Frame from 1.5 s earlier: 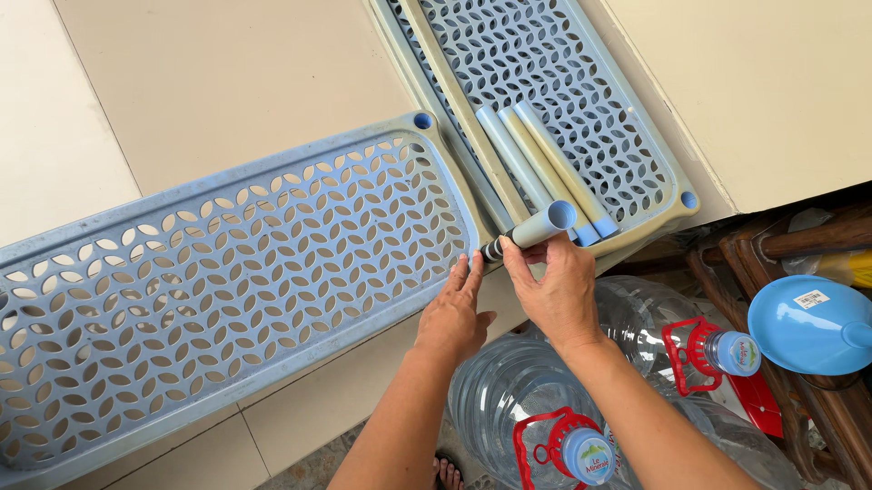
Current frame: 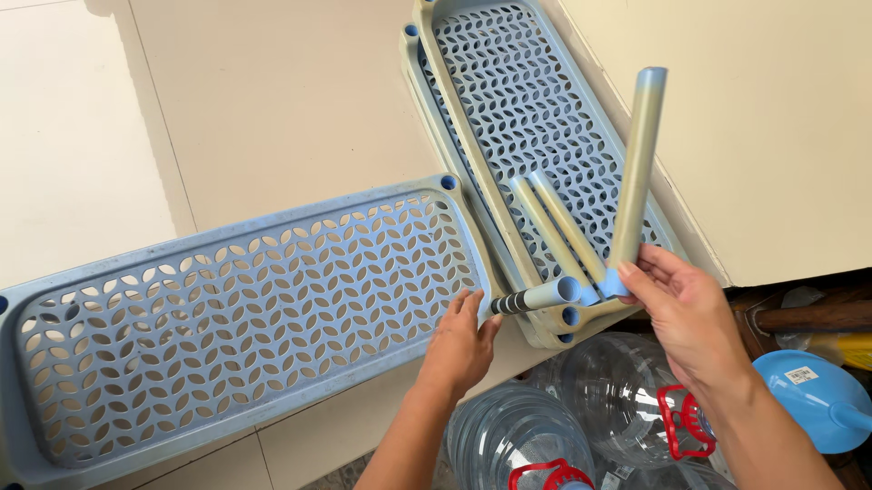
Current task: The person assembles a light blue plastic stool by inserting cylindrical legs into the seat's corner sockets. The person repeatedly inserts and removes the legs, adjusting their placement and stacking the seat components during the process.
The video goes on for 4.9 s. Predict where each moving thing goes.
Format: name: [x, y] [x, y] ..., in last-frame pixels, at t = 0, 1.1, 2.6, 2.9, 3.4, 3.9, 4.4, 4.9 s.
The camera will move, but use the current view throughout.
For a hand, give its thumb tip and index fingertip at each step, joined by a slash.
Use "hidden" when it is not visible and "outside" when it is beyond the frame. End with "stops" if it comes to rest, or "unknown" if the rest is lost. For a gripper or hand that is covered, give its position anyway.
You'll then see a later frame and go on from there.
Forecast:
yellowed light blue tube leg: [636, 180] [137, 395] [5, 473] outside outside outside outside outside
left hand: [499, 320]/[481, 290] [95, 466]/[57, 429] [56, 466]/[33, 453] [72, 457]/[95, 450] [109, 454]/[106, 459] [62, 478]/[34, 472] [174, 406]/[173, 400] [423, 299]/[427, 293]
right hand: [621, 269]/[611, 249] outside outside outside outside outside [215, 370]/[223, 334] [617, 210]/[620, 208]

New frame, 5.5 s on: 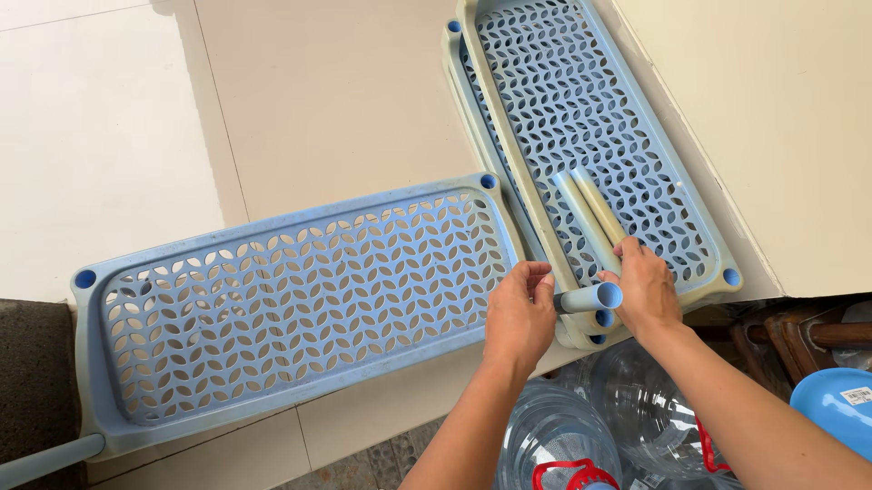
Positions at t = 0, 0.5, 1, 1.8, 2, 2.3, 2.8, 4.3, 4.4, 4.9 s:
yellowed light blue tube leg: [601, 211] [607, 178] [607, 154] [553, 146] [534, 168] [532, 157] [531, 160] [522, 154] stops
light blue tube leg: [585, 222] [585, 222] [585, 222] [585, 222] [585, 222] hidden hidden [536, 201] [513, 191] [271, 192]
left hand: [548, 277]/[545, 270] [513, 245]/[506, 233] [492, 229]/[485, 193] [472, 233]/[480, 179] [473, 234]/[482, 180] [475, 234]/[482, 180] [482, 238]/[482, 181] [448, 206]/[436, 185] [425, 205]/[411, 183] [214, 267]/[185, 248]
right hand: [601, 274]/[621, 254] [592, 242]/[605, 222] [541, 184]/[547, 170] [501, 176]/[517, 164] [495, 185]/[506, 173] [491, 180]/[508, 171] [492, 186]/[507, 182] [537, 227]/[542, 200] [508, 219]/[507, 192] [261, 211]/[266, 192]

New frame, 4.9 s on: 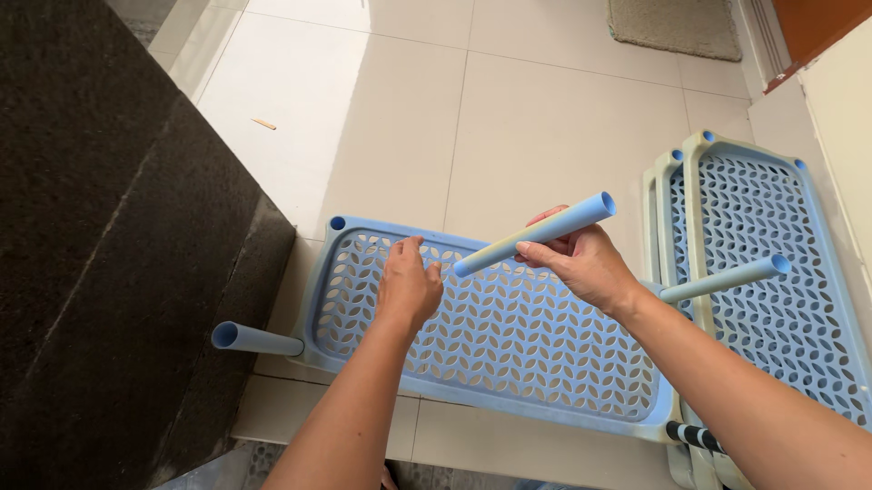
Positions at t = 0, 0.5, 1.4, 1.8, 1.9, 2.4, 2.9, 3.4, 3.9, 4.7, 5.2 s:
light blue tube leg: [534, 235] [390, 190] [331, 178] [312, 186] [312, 188] [307, 185] [304, 185] [299, 192] [302, 195] hidden hidden
left hand: [436, 265]/[417, 240] [332, 262]/[325, 229] [325, 273]/[332, 237] [327, 276]/[332, 237] [328, 275]/[332, 237] [335, 269]/[331, 234] [336, 272]/[322, 233] [347, 284]/[322, 244] [390, 256]/[370, 240] [711, 313]/[691, 297] [759, 353]/[738, 338]
right hand: [524, 247]/[527, 233] [387, 195]/[393, 187] [328, 192]/[337, 183] [310, 204]/[320, 200] [309, 204]/[321, 200] [301, 202]/[317, 192] [297, 200]/[314, 199] [293, 210]/[311, 202] [387, 228]/[400, 204] [866, 374]/[852, 376] [748, 436]/[736, 440]

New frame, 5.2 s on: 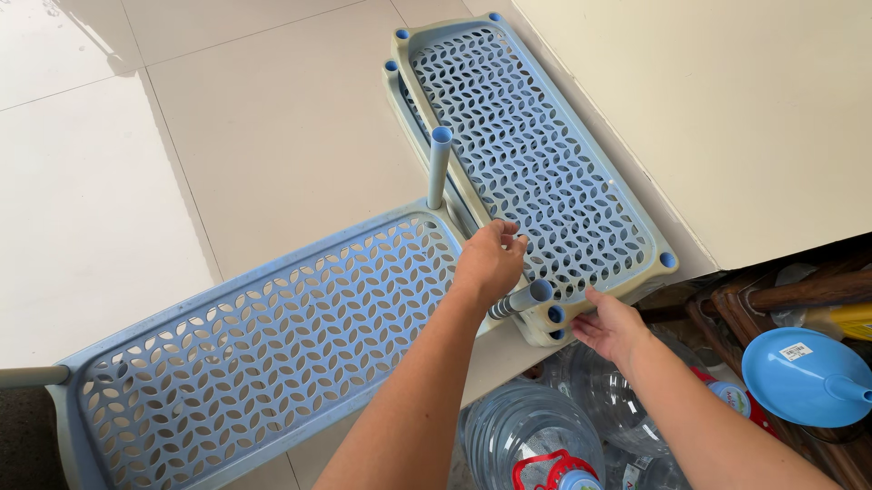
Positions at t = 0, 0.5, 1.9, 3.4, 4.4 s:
blue perforated plastic panel with yellowed rim: [525, 163] [541, 158] [341, 251] [343, 300] [346, 304]
left hand: [524, 240]/[512, 231] [519, 232]/[509, 223] outside outside outside
right hand: [588, 290]/[587, 296] [610, 272]/[603, 266] [577, 262]/[557, 261] [576, 230]/[561, 240] [580, 234]/[572, 239]

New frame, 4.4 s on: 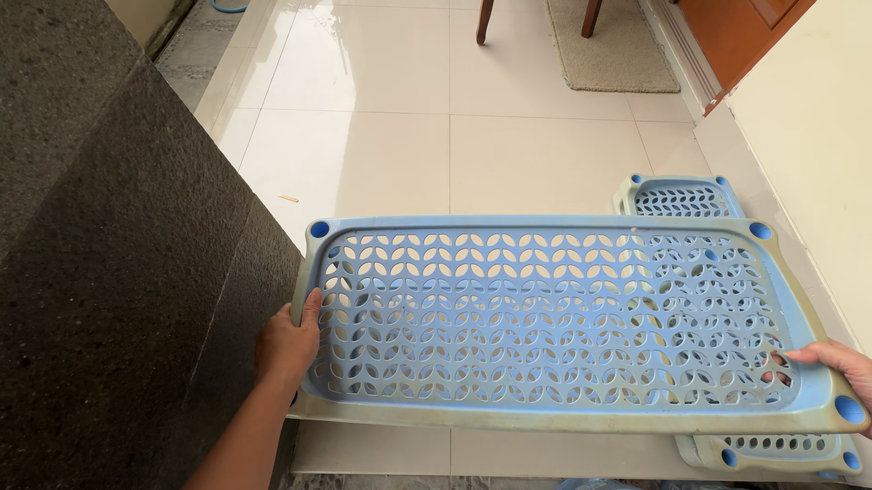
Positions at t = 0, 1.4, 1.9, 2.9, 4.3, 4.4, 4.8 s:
blue perforated plastic panel with yellowed rim: [549, 317] [536, 334] [514, 337] [495, 320] stops
left hand: [318, 291]/[307, 314] [407, 289]/[359, 261] [737, 423]/[700, 343] [712, 429]/[780, 386] [704, 433]/[774, 387] stops
right hand: [795, 353]/[777, 360] [756, 344]/[750, 360] [774, 364]/[758, 359] [790, 285]/[759, 291] [731, 234]/[714, 241] [731, 236]/[714, 242] [727, 237]/[709, 246]

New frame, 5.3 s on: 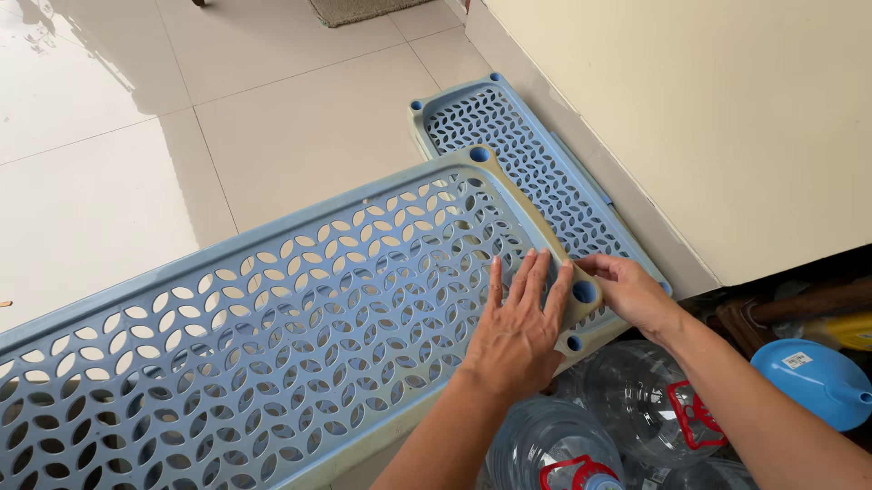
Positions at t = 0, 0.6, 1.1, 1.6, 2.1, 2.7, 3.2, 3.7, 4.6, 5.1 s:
blue perforated plastic panel with yellowed rim: [293, 347] [326, 259] [393, 204] [327, 280] [327, 280] [318, 277] [285, 299] [284, 293] [305, 262] [319, 282]
left hand: [557, 357]/[564, 264] [568, 324]/[587, 266] [581, 330]/[591, 254] [604, 315]/[606, 244] [190, 372]/[191, 341] outside outside outside [30, 424]/outside [35, 431]/outside
right hand: [579, 275]/[565, 268] [570, 301]/[569, 275] [577, 296]/[572, 266] [622, 298]/[631, 276] [280, 446]/[281, 437] outside outside outside outside outside

